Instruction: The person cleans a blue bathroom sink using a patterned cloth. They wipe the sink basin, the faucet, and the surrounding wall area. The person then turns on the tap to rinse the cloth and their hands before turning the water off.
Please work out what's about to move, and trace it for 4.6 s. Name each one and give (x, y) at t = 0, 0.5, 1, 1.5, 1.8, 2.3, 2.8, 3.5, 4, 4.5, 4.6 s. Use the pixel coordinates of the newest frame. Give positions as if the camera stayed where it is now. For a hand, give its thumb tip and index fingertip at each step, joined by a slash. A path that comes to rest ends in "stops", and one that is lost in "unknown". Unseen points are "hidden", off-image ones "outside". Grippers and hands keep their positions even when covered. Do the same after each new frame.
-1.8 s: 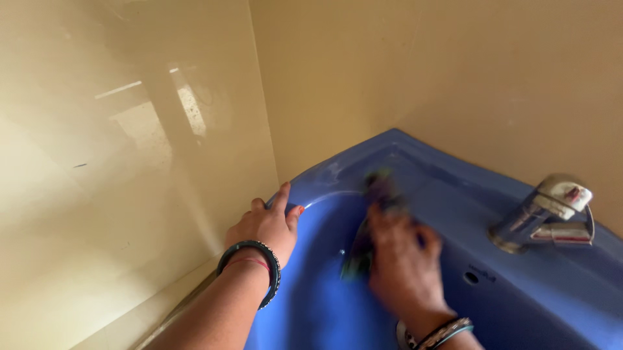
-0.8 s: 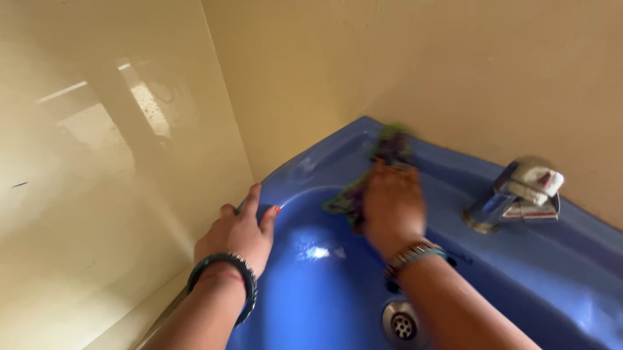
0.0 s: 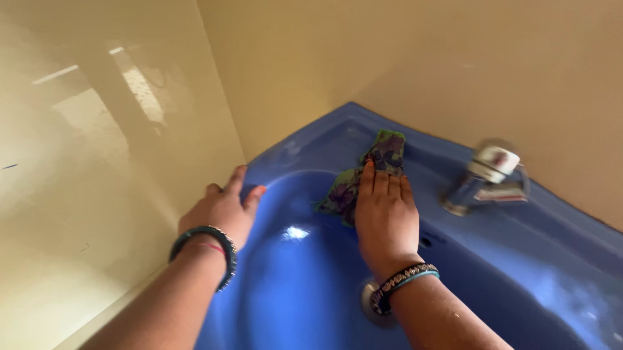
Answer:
green and purple patterned cloth: (367, 178) (439, 228) (487, 271) (431, 244) (435, 248) (464, 259) (455, 291) (492, 310) (484, 249) (465, 198) (457, 185)
left hand: (259, 186)/(238, 164) (294, 204)/(268, 158) (401, 220)/(407, 189) (393, 221)/(400, 205) (386, 235)/(400, 204) (468, 191)/(441, 168) (448, 198)/(429, 169) (391, 209)/(397, 232) (447, 232)/(441, 226) (434, 140)/(419, 134) (435, 160)/(422, 167)
right hand: (373, 211)/(375, 161) (455, 263)/(452, 214) (477, 329)/(529, 259) (435, 274)/(455, 220) (442, 292)/(455, 222) (484, 257)/(490, 220) (473, 234)/(488, 194) (510, 312)/(501, 299) outside/(607, 174) (516, 179)/(512, 145) (502, 220)/(501, 184)

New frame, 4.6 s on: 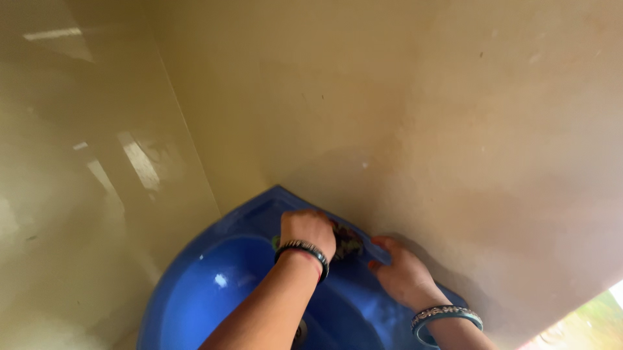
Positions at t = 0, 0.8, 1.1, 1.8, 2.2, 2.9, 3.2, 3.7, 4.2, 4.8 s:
green and purple patterned cloth: (341, 243) (346, 265) (348, 255) (315, 241) (345, 263) (355, 255) (363, 255) (364, 258) (347, 253) (335, 253)
left hand: (324, 227)/(321, 231) (330, 233)/(323, 240) (330, 239)/(324, 235) (352, 235)/(345, 238) (335, 229)/(328, 233) (332, 246)/(327, 238) (342, 243)/(335, 240) (344, 243)/(338, 241) (327, 237)/(322, 239) (313, 215)/(323, 220)
right hand: (372, 266)/(376, 241) (348, 331)/(359, 274) (345, 329)/(358, 272) (345, 330)/(357, 271) (349, 329)/(361, 271) (348, 328)/(362, 272) (347, 329)/(361, 272) (347, 331)/(358, 271) stops

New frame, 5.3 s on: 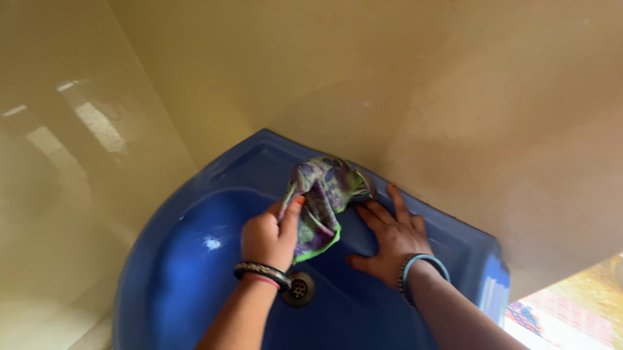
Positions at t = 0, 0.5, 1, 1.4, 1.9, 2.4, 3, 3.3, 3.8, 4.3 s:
green and purple patterned cloth: (319, 202) (260, 186) (283, 189) (263, 159) (304, 196) (257, 156) (274, 175) (275, 175) (260, 161) (254, 166)
left hand: (296, 199)/(291, 201) (287, 194)/(261, 189) (311, 206)/(307, 201) (289, 183)/(282, 166) (339, 217)/(327, 205) (284, 180)/(276, 163) (317, 210)/(310, 199) (307, 189)/(305, 184) (276, 178)/(270, 166) (275, 184)/(267, 176)
right hand: (351, 263)/(361, 204) (352, 263)/(362, 202) (352, 267)/(361, 206) (351, 262)/(361, 202) (351, 260)/(359, 204) (347, 255)/(365, 205) (353, 237)/(360, 205) stops

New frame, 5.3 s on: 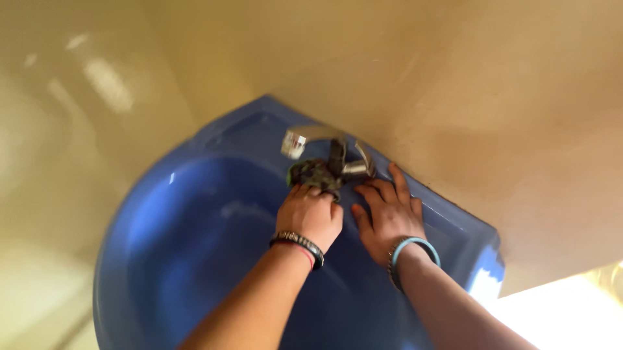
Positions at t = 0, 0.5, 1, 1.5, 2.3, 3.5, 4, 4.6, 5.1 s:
green and purple patterned cloth: (314, 178) (406, 243) (417, 239) (372, 185) (480, 246) (482, 250) (497, 245) (497, 242) (520, 285)
left hand: (333, 202)/(328, 200) (427, 270)/(421, 274) (456, 273)/(452, 263) (391, 207)/(381, 203) (460, 217)/(462, 229) (438, 216)/(429, 237) (449, 227)/(453, 234) (447, 236)/(463, 237) (469, 237)/(481, 243)
right hand: (354, 210)/(357, 186) (426, 190)/(406, 195) (457, 185)/(428, 198) (447, 201)/(434, 216) (505, 218)/(495, 197) (446, 257)/(509, 245) (463, 251)/(523, 238) (468, 254)/(516, 237) (505, 275)/(541, 308)

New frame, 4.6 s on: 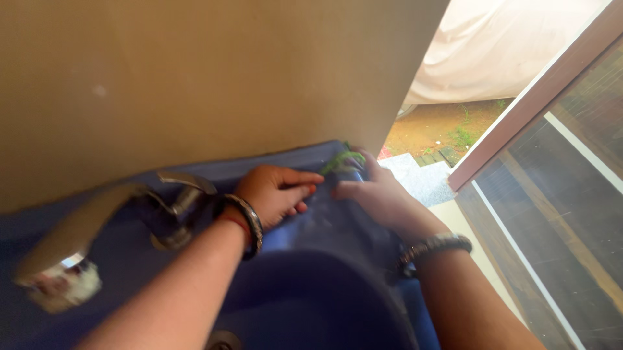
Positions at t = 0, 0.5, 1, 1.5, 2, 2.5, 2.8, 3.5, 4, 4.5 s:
green and purple patterned cloth: (345, 165) (379, 183) (353, 190) (367, 184) (351, 174) (391, 240) (364, 200) (358, 184) (383, 227) (347, 173)
left hand: (312, 191)/(321, 181) (326, 179)/(336, 175) (327, 182)/(332, 178) (328, 187)/(334, 183) (326, 186)/(320, 150) (331, 175)/(324, 159) (331, 174)/(323, 165) (340, 183)/(320, 166) (347, 181)/(326, 180) (349, 184)/(323, 181)
right hand: (336, 193)/(351, 150) (368, 186)/(399, 186) (351, 205)/(347, 196) (353, 194)/(376, 177) (337, 193)/(359, 154) (373, 254)/(402, 216) (343, 213)/(379, 181) (336, 196)/(377, 179) (364, 237)/(402, 224) (339, 182)/(349, 154)

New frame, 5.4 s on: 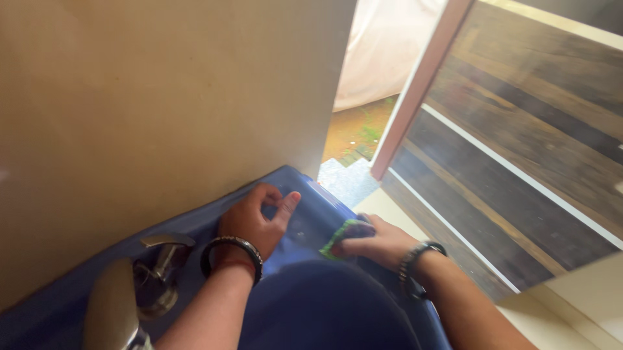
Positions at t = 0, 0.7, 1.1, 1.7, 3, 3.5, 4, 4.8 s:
green and purple patterned cloth: (349, 236) (410, 312) (395, 264) (415, 309) (373, 260) (365, 253) (367, 243) (324, 192)
left hand: (298, 197)/(276, 201) (326, 279)/(313, 196) (334, 279)/(322, 188) (329, 280)/(319, 187) (328, 280)/(320, 188) (331, 282)/(320, 189) (327, 282)/(321, 192) (318, 286)/(311, 187)
right hand: (342, 252)/(348, 236) (393, 333)/(447, 276) (380, 292)/(421, 232) (399, 332)/(457, 281) (354, 297)/(403, 222) (339, 287)/(391, 213) (347, 285)/(354, 198) (311, 246)/(303, 198)

